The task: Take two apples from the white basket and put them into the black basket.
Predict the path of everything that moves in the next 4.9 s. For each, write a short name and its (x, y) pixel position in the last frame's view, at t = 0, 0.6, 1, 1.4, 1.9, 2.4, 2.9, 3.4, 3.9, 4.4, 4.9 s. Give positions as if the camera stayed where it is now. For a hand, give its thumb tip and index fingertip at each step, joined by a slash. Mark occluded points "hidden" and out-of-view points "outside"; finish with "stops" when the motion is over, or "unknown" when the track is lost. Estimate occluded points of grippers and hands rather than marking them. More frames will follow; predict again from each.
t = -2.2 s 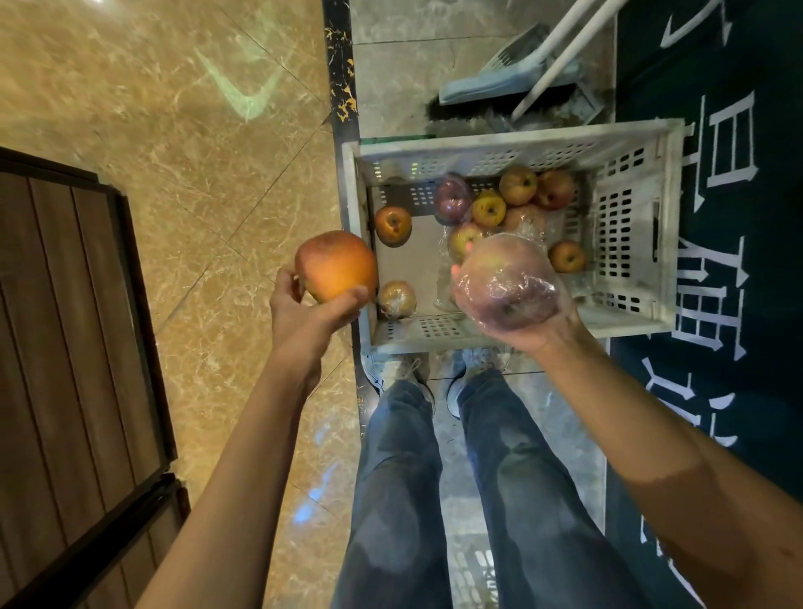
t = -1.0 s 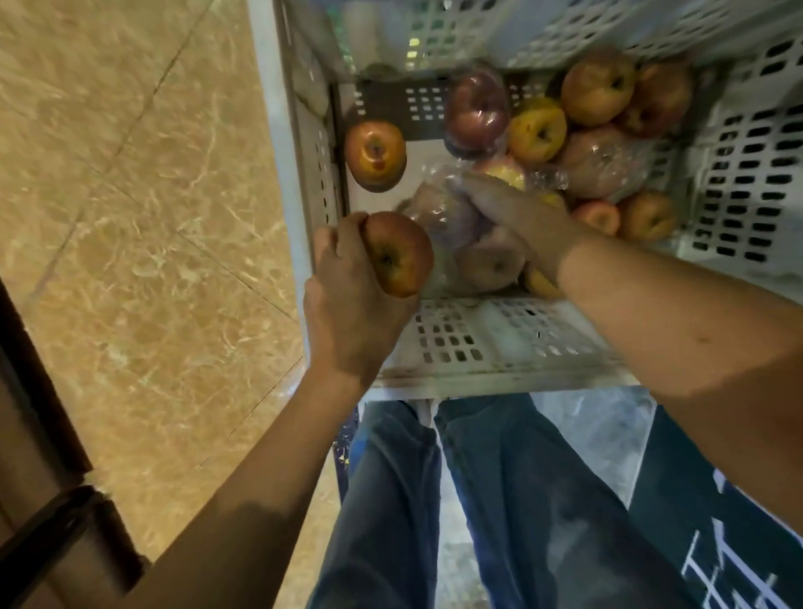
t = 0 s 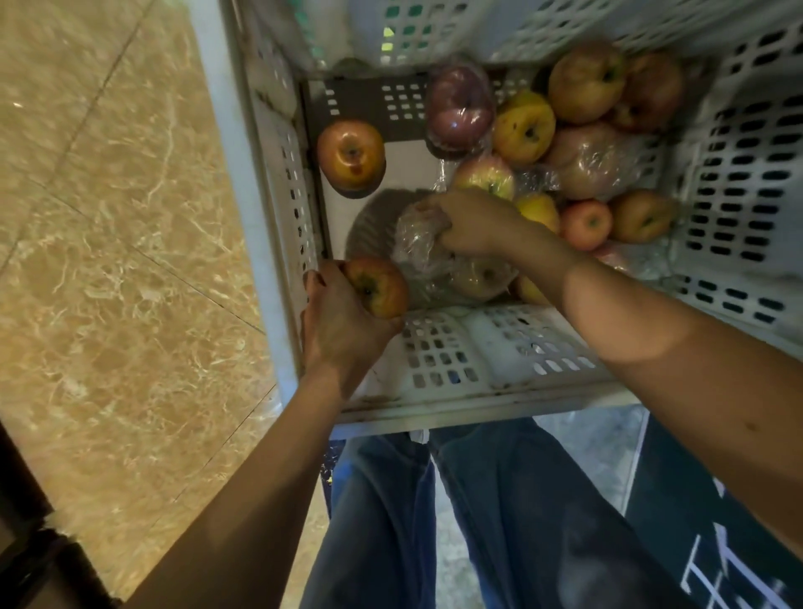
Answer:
red-orange apple: (374, 286) (373, 273) (383, 301) (380, 355) hidden hidden hidden hidden hidden hidden hidden
orange blemished apple: (350, 154) (347, 155) (522, 158) hidden hidden hidden hidden hidden hidden hidden hidden
left hand: (407, 313)/(348, 264) (404, 293)/(343, 248) (433, 326)/(350, 281) (527, 417)/(256, 293) unknown
right hand: (440, 227)/(416, 195) (346, 188)/(343, 119) (469, 218)/(525, 105) unknown

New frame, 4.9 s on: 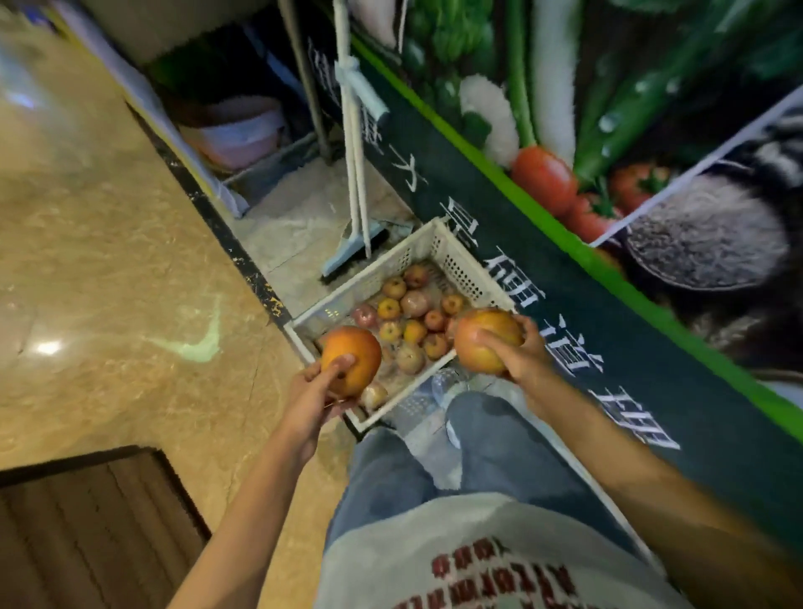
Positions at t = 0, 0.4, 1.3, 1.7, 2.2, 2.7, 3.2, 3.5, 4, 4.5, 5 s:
red-orange apple: (350, 359) (455, 429) outside outside outside outside outside outside stops
orange blemished apple: (487, 340) (588, 530) outside outside outside outside outside outside outside outside outside
left hand: (351, 357)/(352, 361) (462, 427)/(460, 415) outside outside outside outside outside outside outside outside outside
right hand: (473, 332)/(500, 310) (590, 517)/(620, 525) outside outside outside outside outside outside outside outside outside

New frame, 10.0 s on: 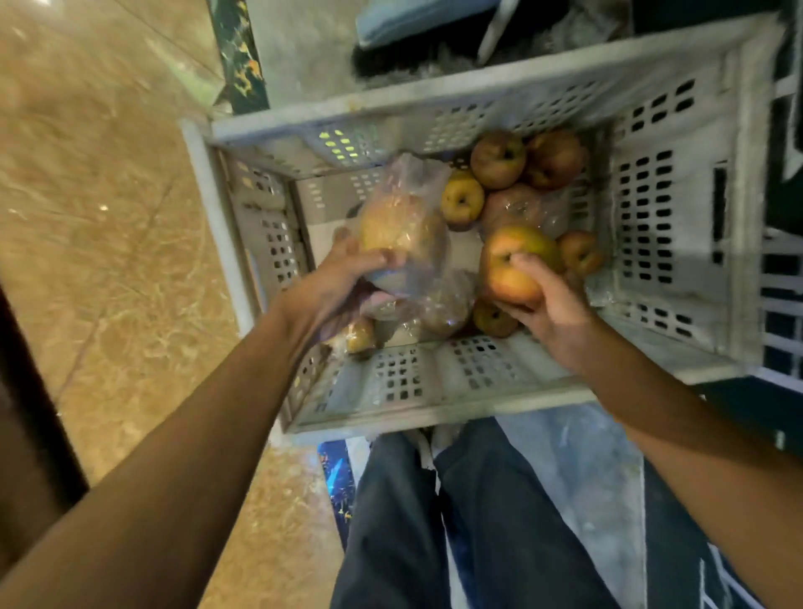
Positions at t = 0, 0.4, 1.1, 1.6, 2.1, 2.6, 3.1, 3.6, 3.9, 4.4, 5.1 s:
plastic-wrapped yellow-red apple: (401, 236) (293, 359) (141, 502) hidden hidden outside (58, 537) (34, 524) (71, 480) (51, 480) (209, 392)
yellow-orange apple with sticker: (519, 264) (538, 316) outside hidden hidden hidden outside hidden hidden hidden (491, 383)
left hand: (414, 263)/(403, 247) (133, 391)/(356, 292) outside/(253, 476) unknown
right hand: (504, 250)/(526, 242) (629, 342)/(495, 277) unknown

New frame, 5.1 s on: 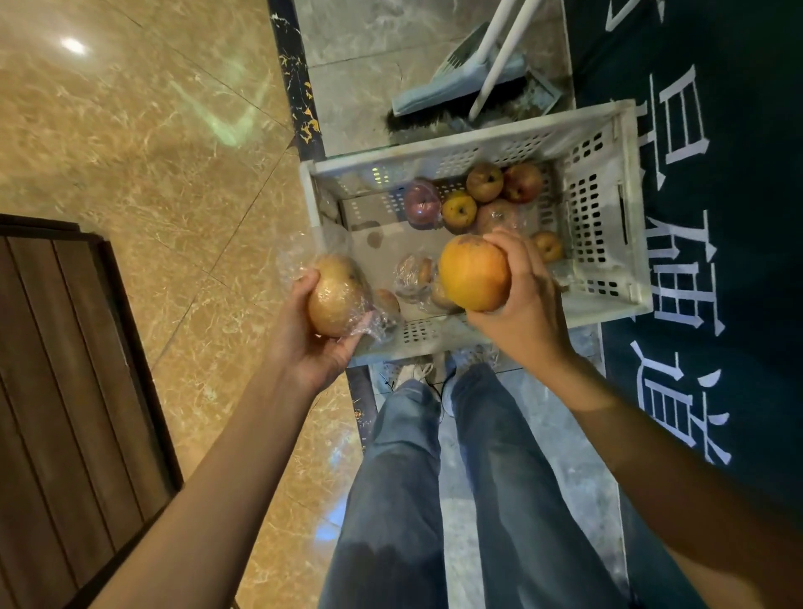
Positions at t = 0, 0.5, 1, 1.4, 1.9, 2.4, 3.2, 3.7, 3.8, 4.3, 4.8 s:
plastic-wrapped pinkish apple: (415, 275) (415, 275) (415, 275) (415, 275) (419, 279) (419, 302) (422, 291) stops
plastic-wrapped yellow-red apple: (336, 296) (385, 253) (376, 262) (373, 264) stops
yellow-orange apple with sticker: (476, 271) (464, 243) (460, 250) (469, 247) (472, 255) (472, 251) (490, 250) (518, 249) (511, 245) (495, 269) (489, 292)
plastic-wrapped pale green apple: (448, 289) (448, 289) (448, 289) (448, 289) (448, 289) (448, 289) (454, 289) (419, 249) (401, 246) (344, 301) (338, 319)
left hand: (326, 267)/(348, 285) (408, 259)/(377, 241) (395, 261)/(367, 245) (412, 271)/(396, 224) (424, 291)/(420, 259) (434, 310)/(420, 280) (460, 297)/(453, 272) (431, 249)/(432, 246) (402, 238)/(421, 240) (368, 263)/(437, 288) (387, 351)/(345, 331)
right hand: (463, 305)/(487, 234) (453, 260)/(469, 218) (449, 265)/(463, 231) (460, 263)/(473, 229) (462, 271)/(478, 236) (460, 267)/(478, 234) (476, 265)/(499, 236) (495, 264)/(532, 233) (487, 260)/(526, 228) (460, 295)/(516, 238) (458, 316)/(513, 258)

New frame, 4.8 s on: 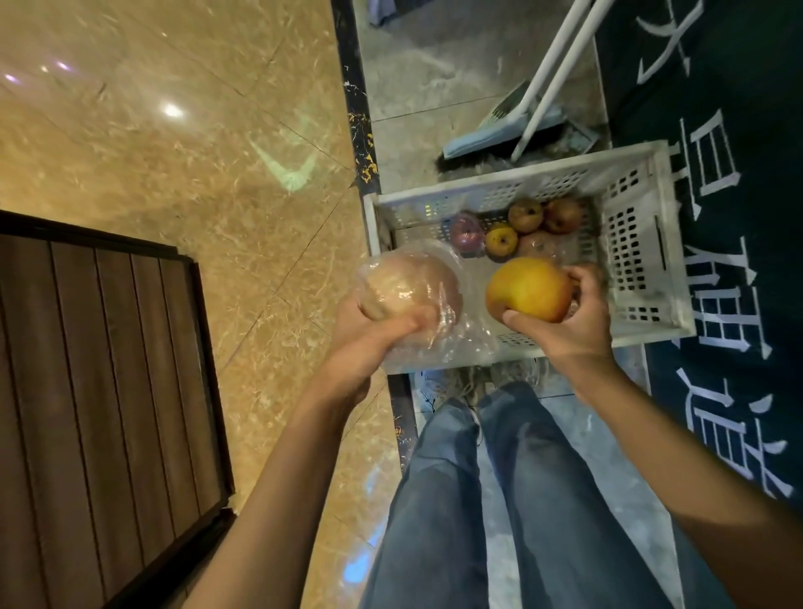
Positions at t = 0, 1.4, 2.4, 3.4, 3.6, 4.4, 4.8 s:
yellow-orange apple with sticker: (529, 293) (533, 271) (525, 278) (549, 279) (560, 268) (551, 262) (541, 289)
plastic-wrapped pale green apple: (412, 295) (455, 259) (470, 271) hidden hidden hidden hidden
yellow apple: (501, 241) (501, 241) (501, 241) (501, 254) (493, 246) (430, 244) (433, 276)
left hand: (448, 323)/(415, 306) (475, 276)/(443, 246) (488, 280)/(451, 236) (514, 271)/(491, 238) (519, 256)/(482, 239) (394, 223)/(481, 249) (396, 250)/(470, 275)
right hand: (503, 312)/(551, 265) (515, 282)/(544, 256) (512, 287)/(535, 267) (533, 289)/(557, 264) (542, 280)/(570, 250) (538, 263)/(566, 241) (525, 288)/(548, 260)

